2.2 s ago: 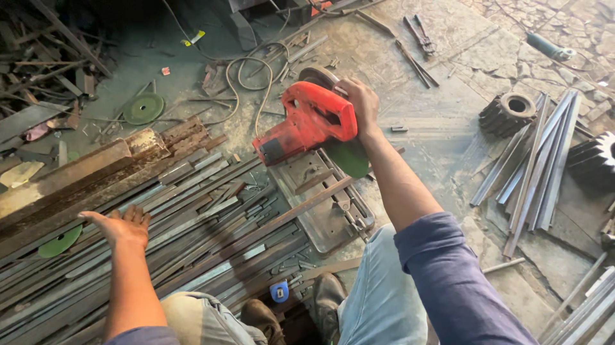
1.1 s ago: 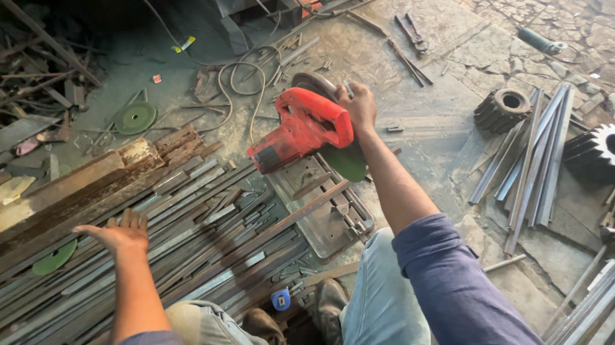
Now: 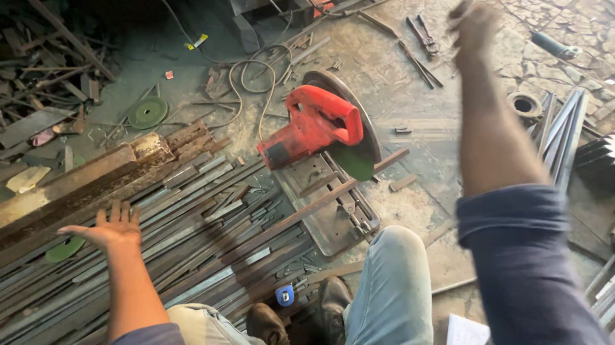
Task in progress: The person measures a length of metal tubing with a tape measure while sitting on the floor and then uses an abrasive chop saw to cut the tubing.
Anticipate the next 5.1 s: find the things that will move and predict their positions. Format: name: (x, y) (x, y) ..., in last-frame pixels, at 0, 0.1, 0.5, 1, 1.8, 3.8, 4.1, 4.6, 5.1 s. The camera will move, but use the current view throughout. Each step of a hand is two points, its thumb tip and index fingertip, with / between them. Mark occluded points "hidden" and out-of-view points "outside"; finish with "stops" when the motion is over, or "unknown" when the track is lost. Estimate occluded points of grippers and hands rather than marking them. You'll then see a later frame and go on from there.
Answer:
white chalk stick: hidden hidden hidden hidden (296, 222) hidden hidden (294, 281) (295, 280)
left hand: (49, 229)/(96, 206) (48, 230)/(92, 210) (26, 240)/(80, 212) (1, 259)/(60, 222) (34, 241)/(87, 211) (219, 231)/(210, 215) (222, 230)/(212, 214) (225, 236)/(215, 221) (263, 256)/(253, 240)

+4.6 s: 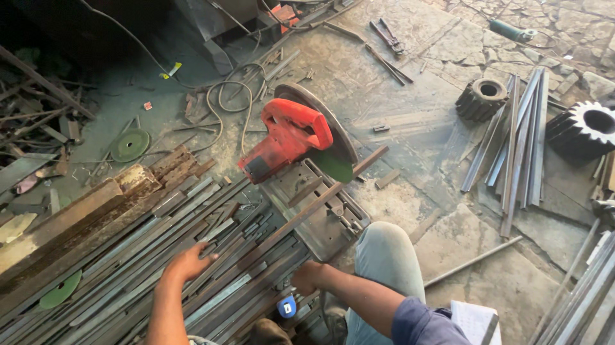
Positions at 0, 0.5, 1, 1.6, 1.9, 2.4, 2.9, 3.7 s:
blue tape measure: (286, 307) (286, 307) (280, 292) (271, 274) (273, 250) (269, 255) (268, 253) (224, 284)
white chalk stick: (292, 290) (294, 289) (296, 294) (286, 255) (285, 240) (280, 248) (283, 242) hidden
left hand: (218, 256)/(206, 242) (258, 270)/(247, 256) (303, 308)/(296, 286) (266, 259)/(268, 261) (275, 239)/(276, 248) (281, 254)/(271, 245) (281, 257)/(268, 241) (238, 280)/(233, 276)
right hand: (303, 289)/(308, 287) (302, 291)/(305, 288) (301, 303)/(301, 297) (283, 262)/(284, 255) (278, 249)/(275, 244) (277, 263)/(269, 253) (280, 255)/(274, 244) (441, 165)/(442, 168)

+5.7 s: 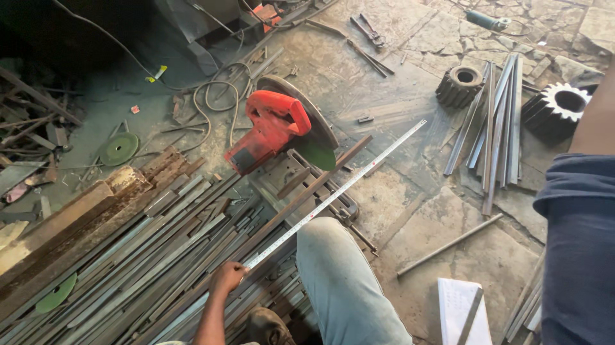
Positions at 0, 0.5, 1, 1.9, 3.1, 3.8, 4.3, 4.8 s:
blue tape measure: (238, 271) (238, 272) (237, 270) (238, 265) (233, 273) (231, 262) stops
white chalk stick: hidden hidden hidden (328, 197) (267, 232) (266, 238) (263, 244) (260, 245)
left hand: (250, 267)/(245, 269) (250, 269)/(244, 271) (250, 267)/(244, 269) (246, 259)/(241, 261) (244, 269)/(238, 271) (237, 257)/(232, 258) stops

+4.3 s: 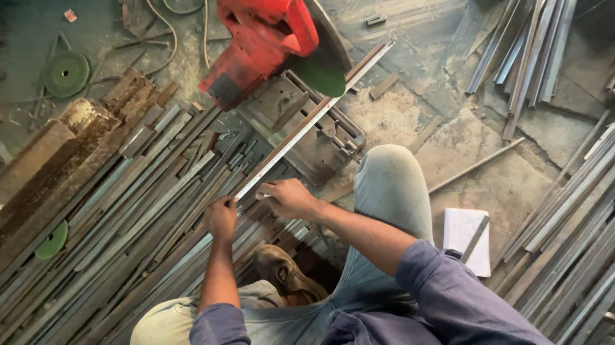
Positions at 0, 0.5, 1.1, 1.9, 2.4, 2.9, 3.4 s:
white chalk stick: (263, 196) (259, 197) (266, 188) (231, 197) (220, 204) hidden hidden
left hand: (236, 199)/(230, 200) (236, 198)/(230, 200) (233, 195)/(224, 194) (226, 201)/(224, 200) (222, 208)/(217, 207) (223, 206)/(217, 207) (245, 196)/(242, 199)
right hand: (265, 201)/(261, 195) (261, 203)/(255, 197) (270, 189)/(266, 179) (236, 197)/(235, 194) (224, 203)/(224, 202) (242, 199)/(243, 198) (309, 155)/(311, 147)

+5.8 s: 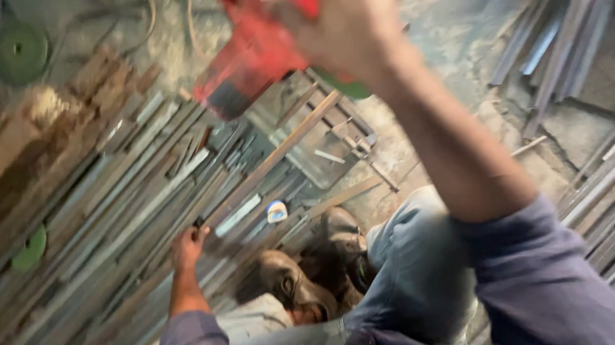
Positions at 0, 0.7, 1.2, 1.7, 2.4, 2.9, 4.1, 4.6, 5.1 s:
blue tape measure: (277, 212) (277, 212) (277, 212) (278, 209) (309, 201) (323, 194) (292, 201) (266, 223) (294, 201)
long rusty square metal tube: (264, 168) (298, 118) (274, 152) (306, 137) stops
left hand: (214, 221)/(201, 227) (251, 170)/(240, 170) (253, 137)/(246, 137) (289, 221)/(287, 206) (316, 202)/(305, 191) (333, 200)/(322, 186) (311, 204)/(298, 190) (275, 216)/(269, 212) (305, 201)/(290, 192)

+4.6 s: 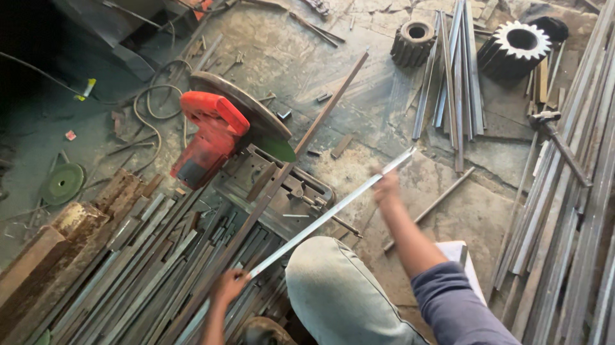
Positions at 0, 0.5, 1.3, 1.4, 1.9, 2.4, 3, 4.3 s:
blue tape measure: (241, 278) (266, 257) (245, 249) (246, 246) (241, 245) (233, 239) (244, 233) (252, 302)
long rusty square metal tube: (266, 196) (266, 196) (266, 196) (266, 196) (266, 196) (266, 196) (266, 196) (238, 228)
left hand: (251, 273)/(247, 272) (275, 254)/(263, 249) (248, 247)/(244, 250) (249, 244)/(245, 247) (244, 240)/(239, 244) (237, 232)/(230, 236) (249, 226)/(246, 230) (208, 282)/(191, 283)
right hand: (376, 162)/(380, 158) (329, 190)/(323, 190) (316, 242)/(314, 223) (316, 242)/(315, 224) (319, 249)/(319, 231) (330, 258)/(330, 241) (331, 263)/(331, 247) (229, 132)/(232, 122)

